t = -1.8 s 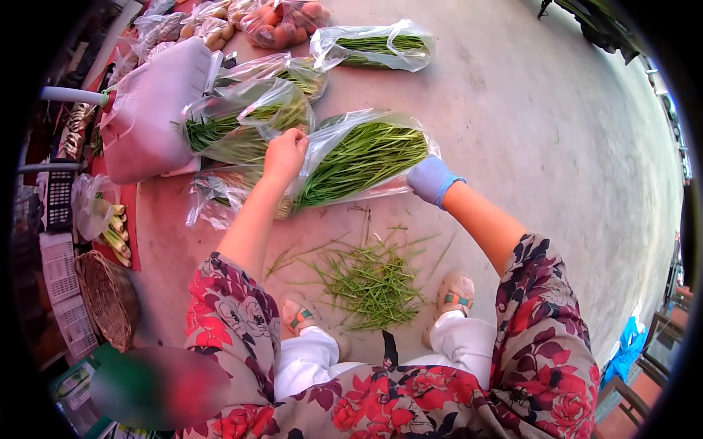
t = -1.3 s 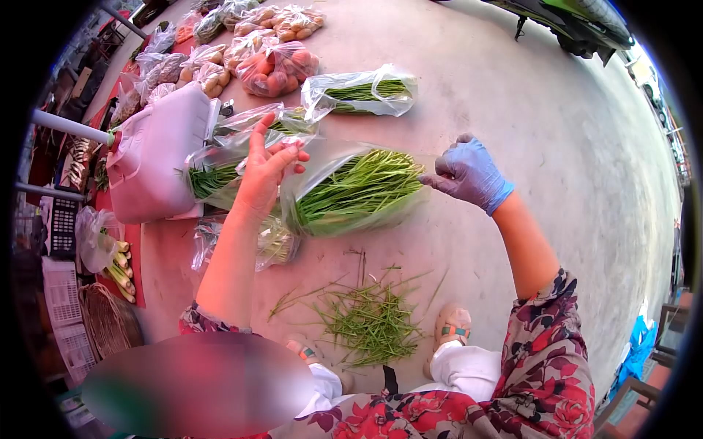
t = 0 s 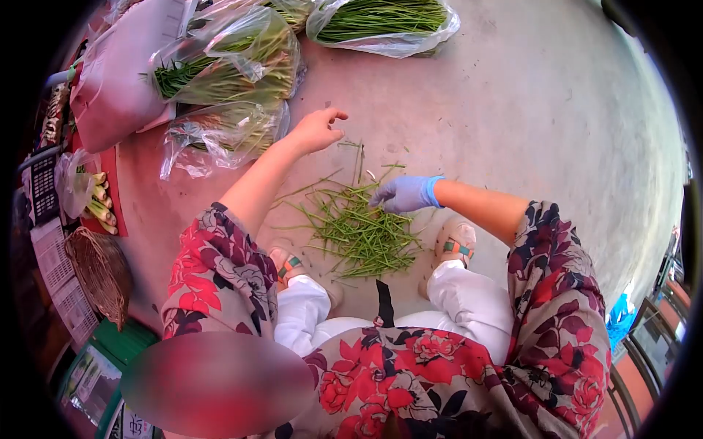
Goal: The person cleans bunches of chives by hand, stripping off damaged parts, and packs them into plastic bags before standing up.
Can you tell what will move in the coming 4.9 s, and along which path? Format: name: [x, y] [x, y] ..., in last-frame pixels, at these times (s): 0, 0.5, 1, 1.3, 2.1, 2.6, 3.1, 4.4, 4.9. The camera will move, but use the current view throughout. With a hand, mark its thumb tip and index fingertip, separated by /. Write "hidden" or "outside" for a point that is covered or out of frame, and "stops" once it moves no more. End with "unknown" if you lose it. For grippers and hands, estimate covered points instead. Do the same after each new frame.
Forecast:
pile of loose chive trimmings: [362, 228] [360, 206] [339, 136] [339, 136] [331, 144] [342, 135] stops
left hand: [340, 133]/[342, 117] [339, 186]/[347, 169] [266, 176]/[259, 172] [286, 176]/[262, 195] [239, 181]/[223, 164] [254, 142]/[249, 128] [272, 211]/[248, 153] unknown
right hand: [387, 207]/[371, 203] [378, 238]/[366, 231] [401, 119]/[400, 110] [397, 144]/[413, 124] [328, 129]/[326, 106] [268, 105]/[267, 106] [332, 100]/[321, 95] unknown

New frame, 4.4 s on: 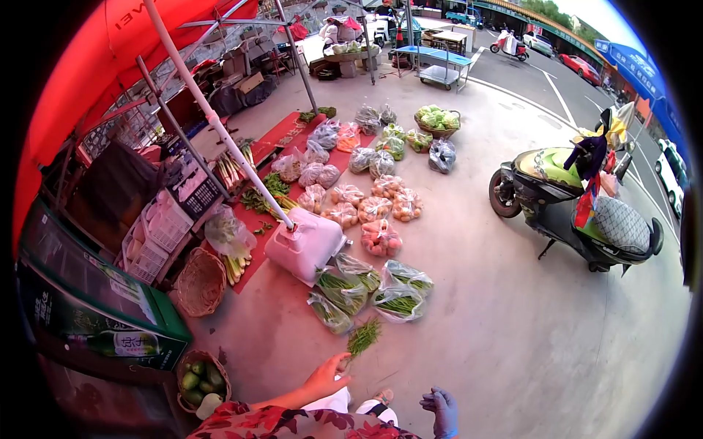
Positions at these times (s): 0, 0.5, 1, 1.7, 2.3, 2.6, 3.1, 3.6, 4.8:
left hand: [351, 377]/[348, 355] [286, 356]/[276, 333] [297, 392]/[276, 385] [290, 420]/[270, 415] [312, 370]/[296, 356] [420, 322]/[404, 308] [476, 245]/[462, 236] [463, 144]/[453, 142] [470, 74]/[471, 78]
right hand: [438, 393]/[433, 389] [395, 356]/[392, 351] [379, 318]/[376, 318] [368, 326]/[364, 327] [464, 333]/[458, 333] [527, 287]/[519, 290] [555, 241]/[548, 244] [525, 152]/[520, 155] [503, 81]/[500, 83]

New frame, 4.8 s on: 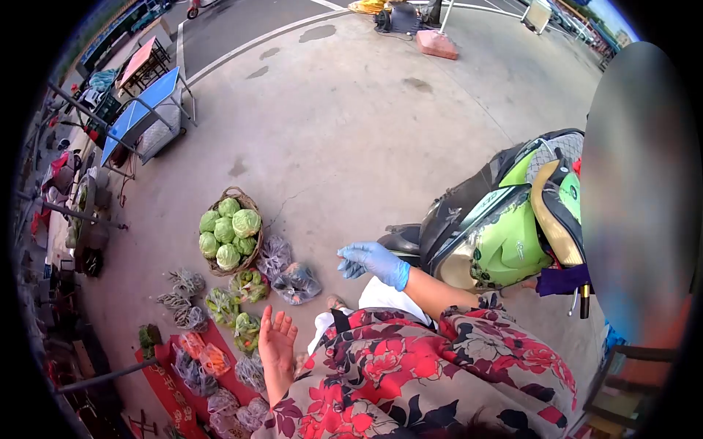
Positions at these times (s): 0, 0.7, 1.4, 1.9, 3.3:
left hand: [266, 321]/[269, 307] [335, 139]/[347, 140] [298, 64]/[309, 70] [271, 38]/[279, 42] [143, 106]/[144, 106]
right hand: [345, 252]/[341, 259] [412, 145]/[399, 151] [326, 67]/[320, 76] [311, 33]/[307, 38] [143, 83]/[144, 86]

